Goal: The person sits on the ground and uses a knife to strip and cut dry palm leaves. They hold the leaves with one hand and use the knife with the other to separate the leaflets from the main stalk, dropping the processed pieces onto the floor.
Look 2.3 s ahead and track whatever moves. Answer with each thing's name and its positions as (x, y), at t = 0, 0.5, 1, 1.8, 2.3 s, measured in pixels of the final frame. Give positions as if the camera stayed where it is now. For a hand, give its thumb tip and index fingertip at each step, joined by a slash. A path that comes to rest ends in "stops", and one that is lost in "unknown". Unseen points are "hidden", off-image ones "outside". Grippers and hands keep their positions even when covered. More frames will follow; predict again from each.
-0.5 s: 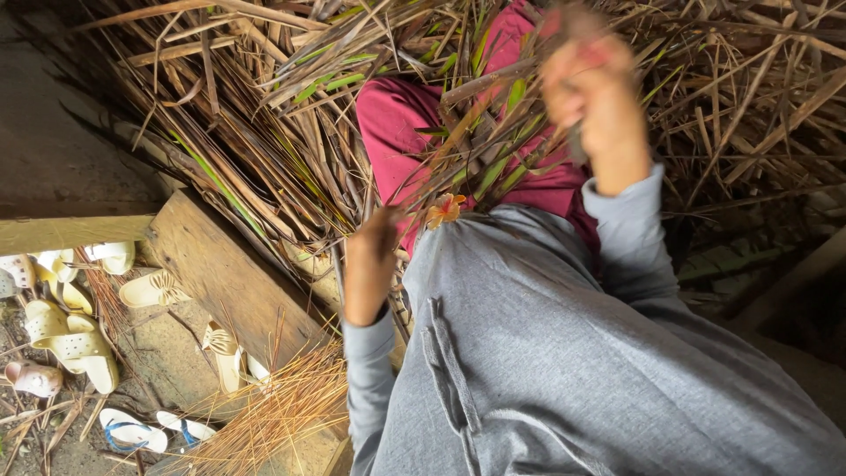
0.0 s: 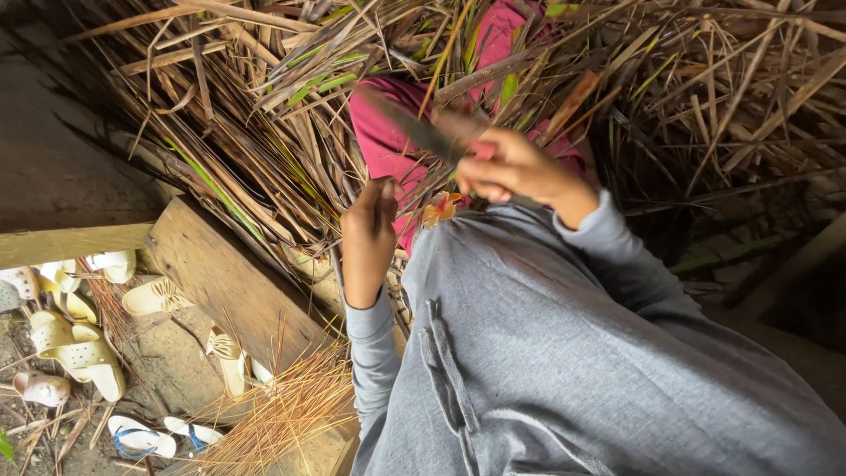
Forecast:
long knife with dark blade: (430, 138) (443, 107) (452, 118) (458, 125) (459, 130)
thin palm leaflet: (431, 90) (439, 124) (438, 135) (460, 160) (440, 156)
left hand: (389, 191)/(403, 198) (397, 194)/(412, 203) (386, 188)/(380, 170) (415, 186)/(422, 184) (393, 190)/(406, 183)
right hand: (465, 165)/(444, 140) (477, 139)/(455, 117) (477, 149)/(454, 124) (483, 156)/(462, 132) (490, 156)/(475, 130)

